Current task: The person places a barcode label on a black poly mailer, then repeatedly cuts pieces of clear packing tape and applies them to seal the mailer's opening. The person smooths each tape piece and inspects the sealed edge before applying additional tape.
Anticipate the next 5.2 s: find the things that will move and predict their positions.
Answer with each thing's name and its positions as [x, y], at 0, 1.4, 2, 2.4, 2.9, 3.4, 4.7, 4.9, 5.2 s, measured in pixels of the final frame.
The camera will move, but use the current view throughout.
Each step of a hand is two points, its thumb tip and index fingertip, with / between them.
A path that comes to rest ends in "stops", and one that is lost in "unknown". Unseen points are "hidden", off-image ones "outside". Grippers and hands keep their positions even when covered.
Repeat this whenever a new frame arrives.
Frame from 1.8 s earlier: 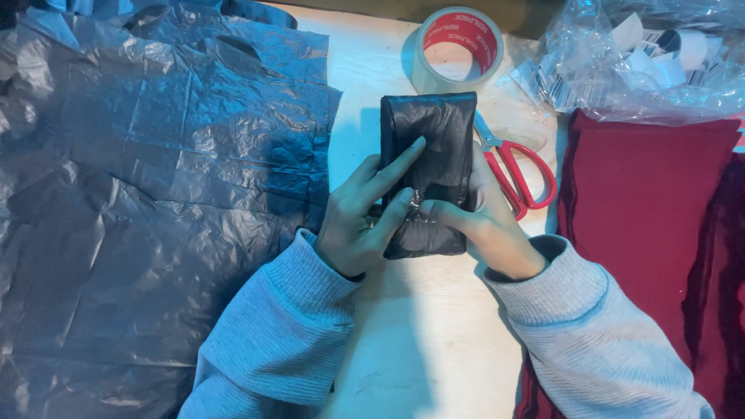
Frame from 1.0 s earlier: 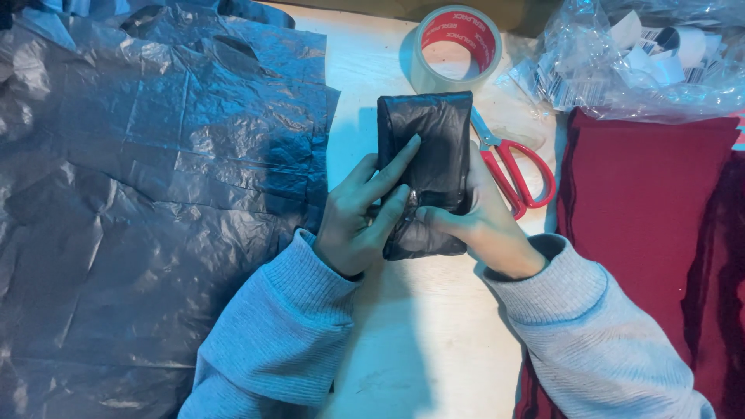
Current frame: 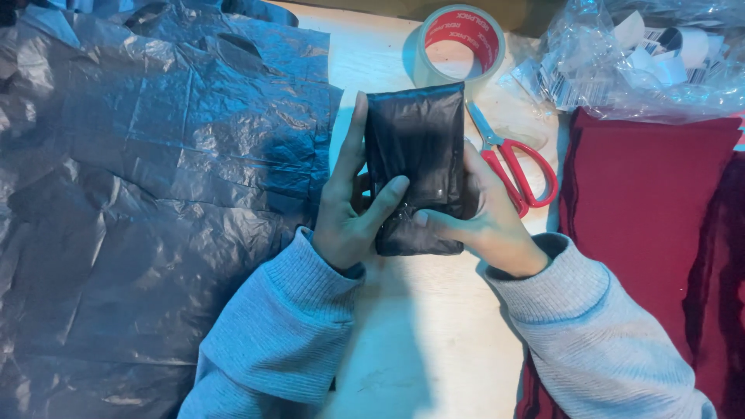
black poly mailer package: [417, 169] [459, 164] [471, 169] [483, 162] [436, 213] [407, 192] [409, 244] stops
clear packing tape roll with red core: [459, 50] [459, 50] [459, 50] [459, 50] [459, 50] [459, 50] [406, 180] [408, 180] [413, 181]
left hand: [400, 185]/[371, 106] [419, 211]/[376, 112] [396, 198]/[420, 144] [410, 212]/[425, 177] [419, 209]/[424, 162] [369, 170]/[327, 103] [408, 224]/[405, 152] [410, 224]/[410, 161] [421, 224]/[410, 163]
right hand: [412, 216]/[424, 134] [568, 135]/[531, 97] [573, 119]/[525, 109] [590, 116]/[542, 121] [511, 158]/[476, 158] [422, 207]/[450, 122] [433, 213]/[431, 199] [441, 207]/[453, 173] [438, 203]/[456, 161]

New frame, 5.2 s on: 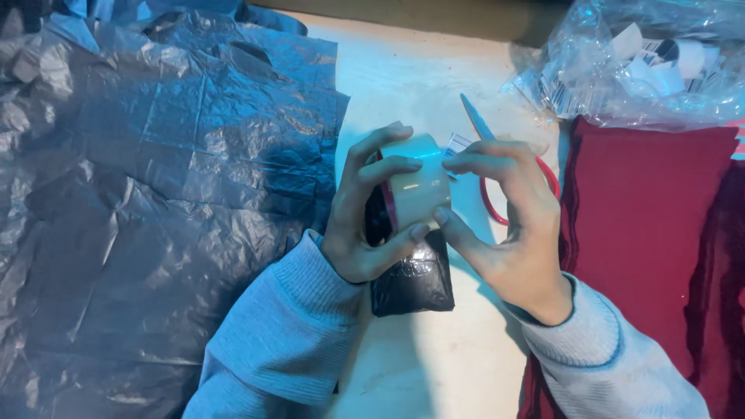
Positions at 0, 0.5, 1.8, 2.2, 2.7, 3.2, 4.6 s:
clear packing tape roll with red core: [416, 184] [423, 191] [434, 201] [432, 185] [428, 195] stops
left hand: [423, 226]/[413, 167] [425, 236]/[420, 176] [433, 239]/[409, 144] [408, 219]/[420, 180] [402, 224]/[423, 205] [401, 229]/[421, 207] [417, 238]/[428, 207]
right hand: [440, 206]/[456, 166] [445, 218]/[452, 202] [460, 227]/[471, 170] [442, 228]/[480, 156] [440, 234]/[467, 169] [434, 237]/[463, 173] [447, 227]/[479, 173]

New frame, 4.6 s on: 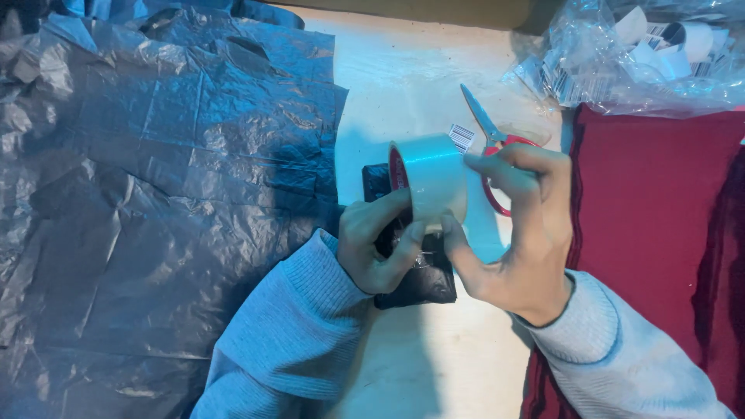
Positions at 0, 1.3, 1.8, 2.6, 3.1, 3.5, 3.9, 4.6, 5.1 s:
left hand: [420, 228]/[430, 196] [443, 226]/[426, 198] [434, 231]/[425, 191] [436, 230]/[430, 198] [437, 237]/[433, 212] [439, 227]/[391, 151] [438, 228]/[423, 169] [435, 225]/[418, 163] [435, 230]/[418, 174]
right hand: [449, 216]/[481, 160] [424, 210]/[434, 212] [424, 219]/[429, 206] [448, 217]/[430, 197] [446, 215]/[443, 205] [439, 202]/[438, 188] [442, 211]/[436, 196] [434, 197]/[441, 188] [452, 193]/[446, 197]

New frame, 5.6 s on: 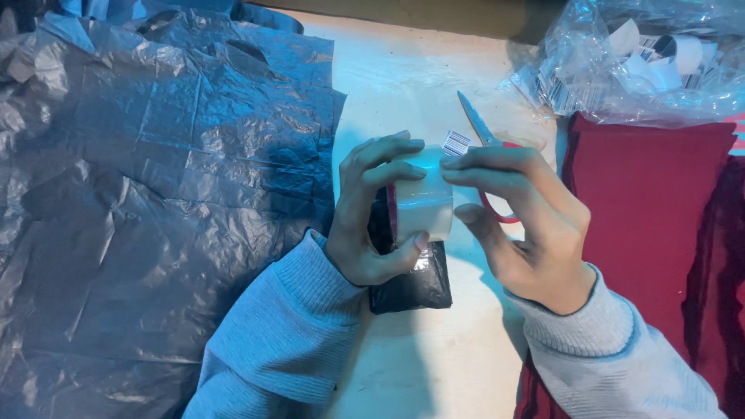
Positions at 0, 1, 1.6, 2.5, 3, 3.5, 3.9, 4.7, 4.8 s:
clear packing tape roll with red core: [420, 197] [428, 215] [433, 222] [431, 232] [423, 230] [419, 234] [415, 235] stops
red-handled scissors: [496, 145] [496, 145] [496, 145] [496, 145] [500, 147] [551, 158] [526, 193] [503, 188] [502, 190]
left hand: [427, 235]/[418, 173] [446, 254]/[435, 208] [450, 260]/[449, 209] [449, 265]/[439, 176] [435, 250]/[430, 164] [432, 251]/[425, 165] [426, 253]/[426, 167] [428, 261]/[428, 173] [430, 261]/[428, 178]
right hand: [468, 201]/[457, 177] [481, 218]/[456, 221] [491, 200]/[475, 212] [431, 142]/[454, 151] [505, 168]/[543, 137] [575, 191]/[551, 139] [540, 273]/[507, 173] [516, 207]/[481, 175] [508, 216]/[476, 178]

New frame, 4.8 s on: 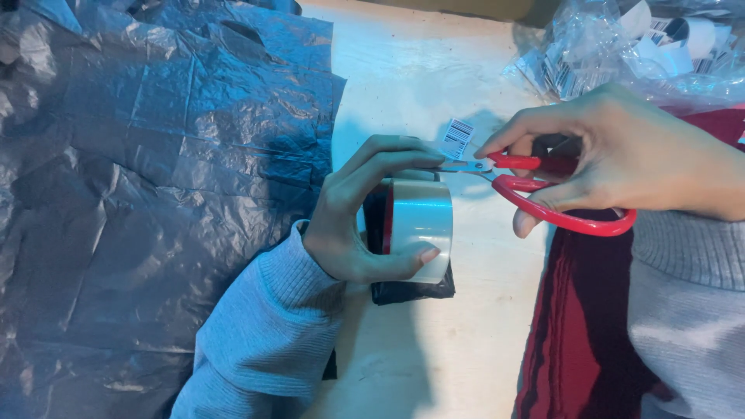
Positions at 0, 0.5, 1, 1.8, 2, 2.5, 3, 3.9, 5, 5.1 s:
clear packing tape roll with red core: [418, 229] [418, 228] [419, 229] [425, 224] [431, 226] [432, 229] [436, 226] [482, 74] [470, 75] [470, 75]
red-handled scissors: [511, 177] [513, 176] [516, 177] [507, 135] [519, 130] stops
cut piece of clear tape: hidden hidden [433, 134] [394, 94] [404, 99] [418, 106] [426, 115] [339, 82] [433, 176] [450, 161]
left hand: [436, 251]/[434, 164] [434, 252]/[437, 162] [434, 254]/[429, 145] [444, 258]/[392, 115] [446, 262]/[402, 118] [449, 268]/[413, 125] [455, 274]/[421, 135] [365, 138]/[344, 91] [411, 209]/[411, 216] [393, 183]/[379, 206]
right hand: [515, 204]/[482, 165] [519, 198]/[486, 162] [521, 200]/[495, 167] [494, 155]/[510, 134] [443, 229]/[437, 162] [450, 181]/[447, 165] [431, 197]/[426, 193] [495, 118]/[487, 83] [451, 166]/[456, 176] [470, 153]/[478, 164]

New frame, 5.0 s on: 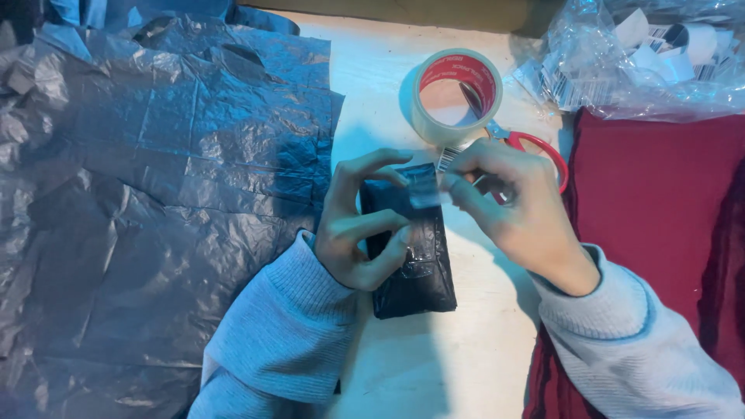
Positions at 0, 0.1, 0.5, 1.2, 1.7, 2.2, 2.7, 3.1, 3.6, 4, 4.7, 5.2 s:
black poly mailer package: [410, 241] [410, 241] [405, 241] [392, 171] [393, 171] [393, 170] [392, 169] [391, 166] [386, 161] [386, 164] [384, 171] [391, 174]
cut piece of clear tape: [427, 191] [443, 177] [451, 164] [431, 203] [418, 206] [419, 205] [420, 205] [419, 204] [420, 202] [418, 201] [419, 205] [417, 212]
left hand: [405, 225]/[406, 231] [388, 199]/[374, 222] [398, 174]/[377, 174] [375, 171]/[375, 129] [381, 181]/[379, 134] [388, 192]/[373, 135] [399, 204]/[372, 134] [401, 202]/[372, 133] [399, 197]/[363, 128] [398, 195]/[360, 133] [390, 197]/[349, 127] [398, 207]/[355, 126]
right hand: [445, 181]/[451, 190] [463, 169]/[471, 179] [415, 220]/[459, 161] [460, 197]/[456, 204] [441, 198]/[438, 208] [444, 194]/[441, 206] [442, 194]/[441, 202] [439, 193]/[444, 193] [437, 195]/[444, 188] [437, 196]/[444, 189] [436, 197]/[436, 190] [418, 210]/[432, 193]

